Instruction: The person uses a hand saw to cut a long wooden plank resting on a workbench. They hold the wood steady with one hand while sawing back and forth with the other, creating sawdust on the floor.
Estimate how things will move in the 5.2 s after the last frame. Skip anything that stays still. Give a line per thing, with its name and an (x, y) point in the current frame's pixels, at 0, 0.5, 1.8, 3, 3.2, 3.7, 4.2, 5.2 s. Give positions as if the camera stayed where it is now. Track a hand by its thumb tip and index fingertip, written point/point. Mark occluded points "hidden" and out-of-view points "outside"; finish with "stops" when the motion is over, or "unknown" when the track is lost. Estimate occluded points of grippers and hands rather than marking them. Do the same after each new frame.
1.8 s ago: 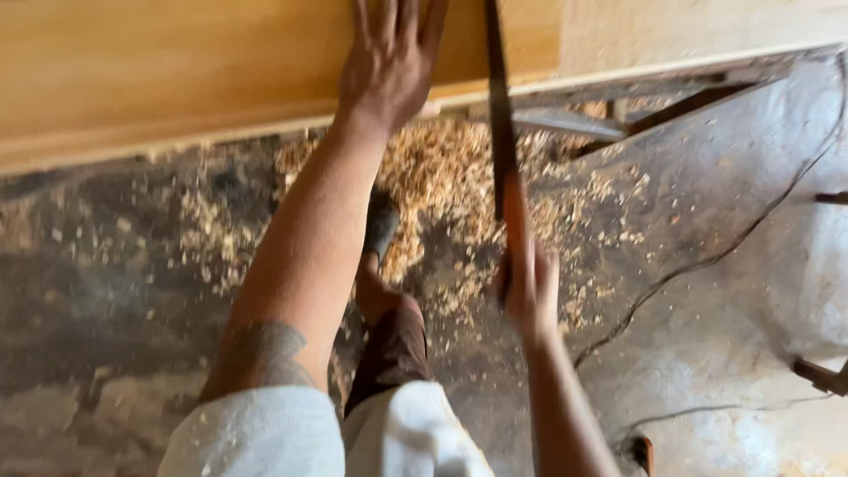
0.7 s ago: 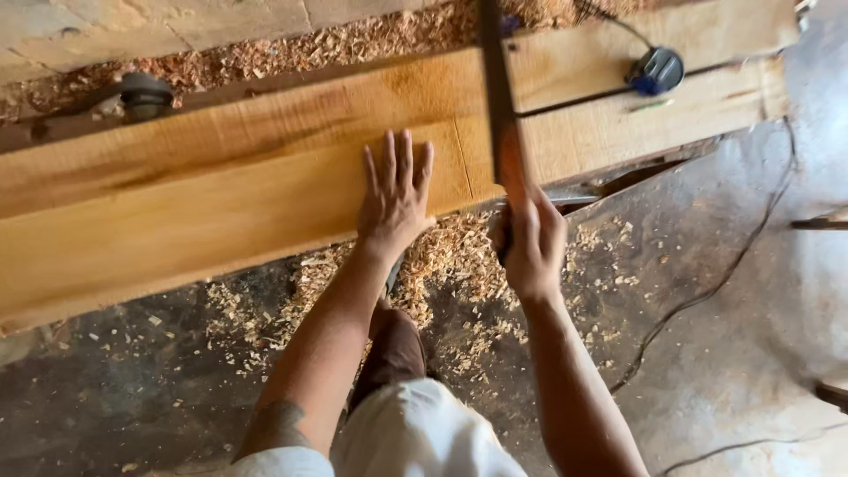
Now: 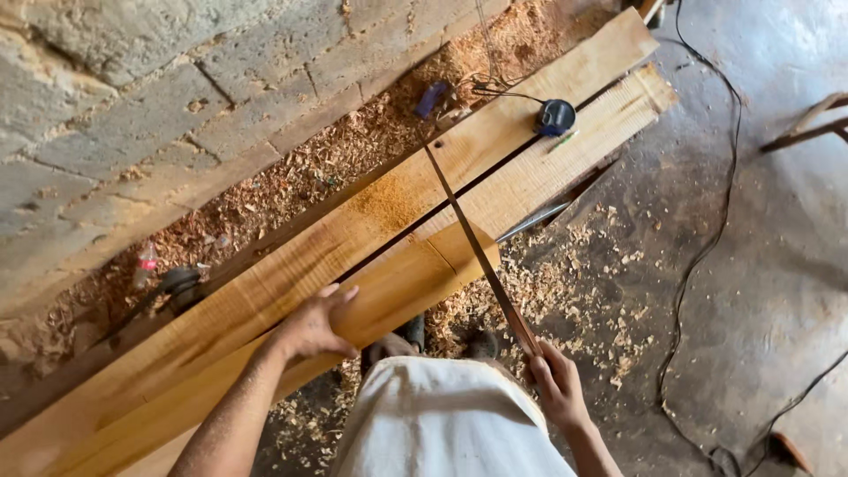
hand saw with orange-brown handle: (488, 268) (469, 233) (478, 255) (514, 307) (459, 232) (461, 237) (464, 238) (497, 255)
smooth golden wooden plank: (272, 358) (264, 338) (276, 308) (286, 312) (286, 312) (288, 320) (286, 319) (277, 338)
left hand: (358, 357)/(355, 280) (377, 289)/(358, 269) (405, 227)/(396, 226) (405, 216)/(390, 224) (395, 225)/(393, 228) (402, 223)/(393, 226) (404, 219)/(399, 232) (367, 287)/(329, 269)
right hand: (534, 354)/(526, 364) (512, 318)/(502, 320) (533, 325)/(520, 324) (584, 395)/(566, 383) (526, 297)/(516, 316) (537, 320)/(533, 323) (533, 324)/(529, 330) (541, 350)/(531, 356)

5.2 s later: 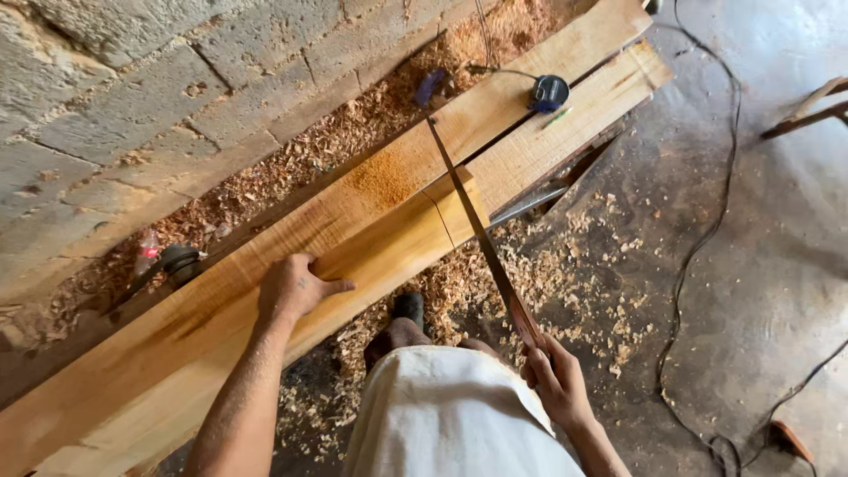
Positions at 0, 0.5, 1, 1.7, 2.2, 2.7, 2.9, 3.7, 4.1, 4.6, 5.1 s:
hand saw with orange-brown handle: (488, 252) (470, 238) (433, 170) (436, 198) (460, 222) (495, 274) (455, 219) (480, 263) (444, 207) (449, 213) (441, 209)
smooth golden wooden plank: (265, 338) (271, 320) (265, 324) (272, 302) (276, 300) (281, 297) (279, 296) (276, 303) (282, 307) (282, 296) (276, 302)
left hand: (355, 286)/(319, 268) (338, 333)/(320, 250) (384, 272)/(367, 238) (405, 214)/(394, 202) (394, 210)/(388, 205) (395, 205)/(392, 206) (394, 207)/(392, 206) (384, 196)/(386, 211) (390, 201)/(392, 208) (385, 192)/(385, 203) (382, 191)/(384, 203)
right hand: (533, 348)/(524, 354) (505, 307)/(499, 316) (488, 260)/(477, 272) (494, 267)/(489, 279) (537, 306)/(523, 313) (569, 358)/(554, 365) (522, 296)/(515, 310) (547, 335)/(536, 340) (517, 280)/(515, 300) (520, 281)/(516, 297) (510, 278)/(508, 295)

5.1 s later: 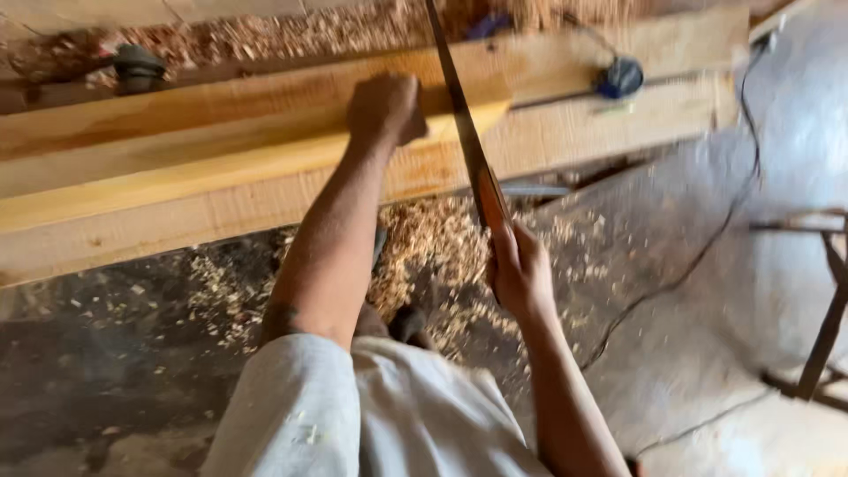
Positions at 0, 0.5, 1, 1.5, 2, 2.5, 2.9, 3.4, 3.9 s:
hand saw with orange-brown handle: (469, 139) (456, 108) (595, 170) (573, 179) (557, 146) (498, 161) (454, 148) (444, 150) (453, 188)
smooth golden wooden plank: (238, 159) (232, 194) (213, 159) outside (104, 92) (206, 179) (210, 181) (228, 176) (242, 160)
left hand: (409, 96)/(405, 110) (425, 151)/(420, 129) (308, 148)/(318, 101) (168, 1)/outside (49, 90)/(62, 107) (268, 202)/(254, 214) (415, 130)/(402, 121) (430, 108)/(404, 130) (427, 94)/(397, 103)
right hand: (506, 244)/(493, 262) (498, 210)/(484, 230) (579, 309)/(555, 309) (561, 275)/(542, 281) (543, 280)/(527, 289) (502, 272)/(493, 276) (476, 259)/(463, 271) (467, 234)/(456, 250) (482, 284)/(472, 301)

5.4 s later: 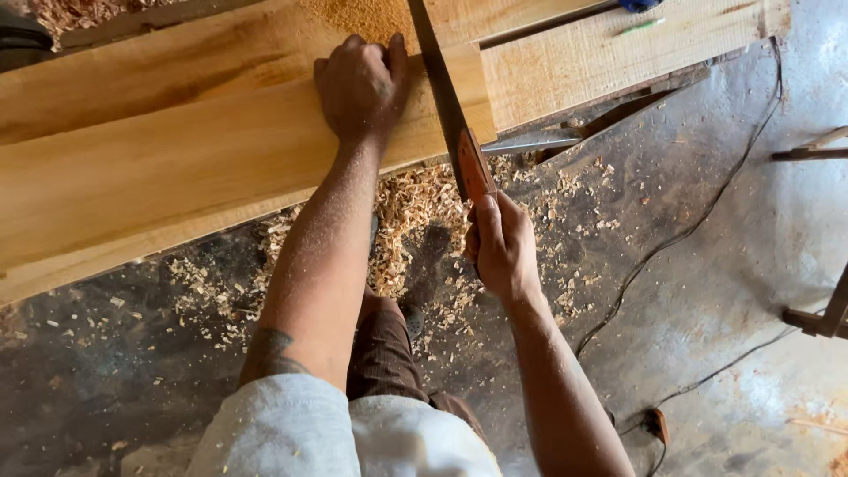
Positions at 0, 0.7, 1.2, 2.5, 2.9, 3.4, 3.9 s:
hand saw with orange-brown handle: (448, 106) (461, 181) (462, 147) (471, 236) (466, 193) (464, 179) (447, 105)
smooth golden wooden plank: (212, 162) (215, 160) (207, 130) (213, 149) (210, 146) (218, 130) (202, 137)
left hand: (398, 26)/(382, 62) (395, 23)/(376, 57) (399, 12)/(382, 39) (381, 13)/(368, 22) (382, 12)/(364, 3) outside/(368, 15) (394, 18)/(378, 28)
right hand: (490, 209)/(471, 222) (506, 292)/(487, 280) (499, 254)/(482, 268) (509, 339)/(490, 327) (505, 316)/(483, 320) (504, 288)/(483, 278) (486, 206)/(469, 226)

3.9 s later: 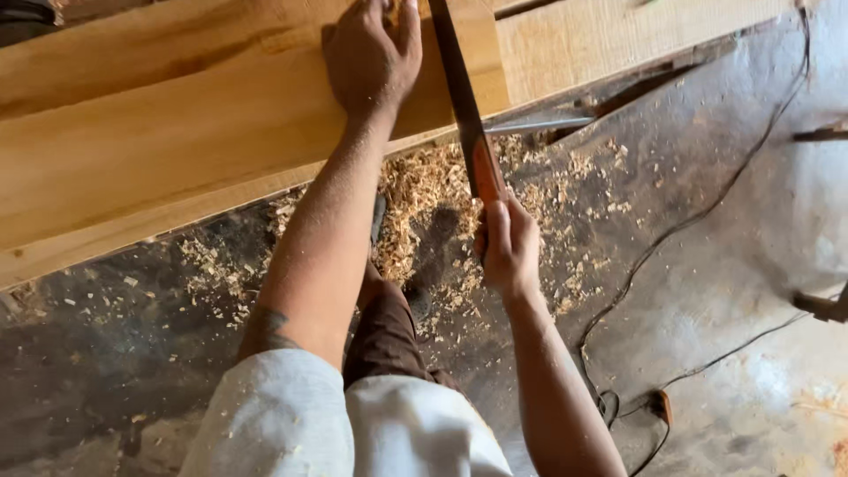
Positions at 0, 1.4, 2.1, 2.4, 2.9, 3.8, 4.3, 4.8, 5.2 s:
hand saw with orange-brown handle: (464, 106) (488, 205) (498, 241) (480, 100) (472, 76) (491, 228) (491, 209) (492, 219) (479, 105)
smooth golden wooden plank: (219, 133) (231, 112) (230, 121) (230, 103) (227, 117) (222, 124) (225, 112) (221, 106) (221, 101)
left hand: (414, 19)/(396, 29) (378, 78)/(395, 27) (389, 83)/(398, 31) (386, 76)/(403, 20) (380, 82)/(400, 27) (382, 81)/(395, 32) (383, 74)/(393, 22) (377, 75)/(390, 23) (392, 78)/(400, 17)
right hand: (499, 209)/(482, 228) (529, 326)/(508, 336) (537, 362)/(517, 341) (512, 204)/(491, 220) (502, 186)/(485, 209) (525, 327)/(502, 329) (531, 328)/(509, 313) (534, 341)/(510, 329) (519, 214)/(500, 245)

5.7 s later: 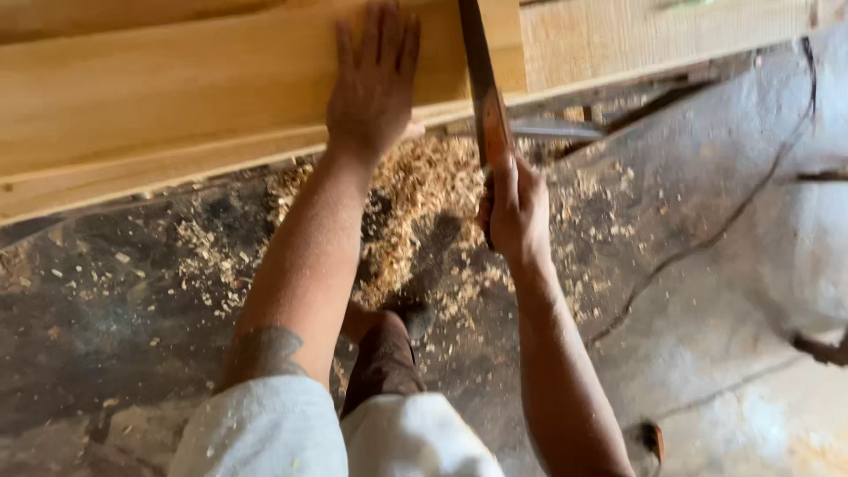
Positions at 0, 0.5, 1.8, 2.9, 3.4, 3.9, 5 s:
hand saw with orange-brown handle: (481, 73) (483, 83) (491, 206) (500, 221) (496, 203) (492, 152) (491, 148)
smooth golden wooden plank: (232, 82) (239, 112) (235, 75) (240, 87) (241, 98) (241, 89) (234, 102)
left hand: (387, 70)/(413, 18) (387, 69)/(417, 16) (397, 61)/(409, 6) (412, 97)/(412, 15) (407, 103)/(410, 17) (430, 124)/(410, 13) (430, 137)/(410, 24)
right hand: (511, 186)/(490, 211) (516, 163)/(498, 196) (523, 333)/(500, 318) (535, 342)/(514, 320) (531, 315)/(505, 326) (526, 252)/(503, 267) (524, 243)/(505, 239)

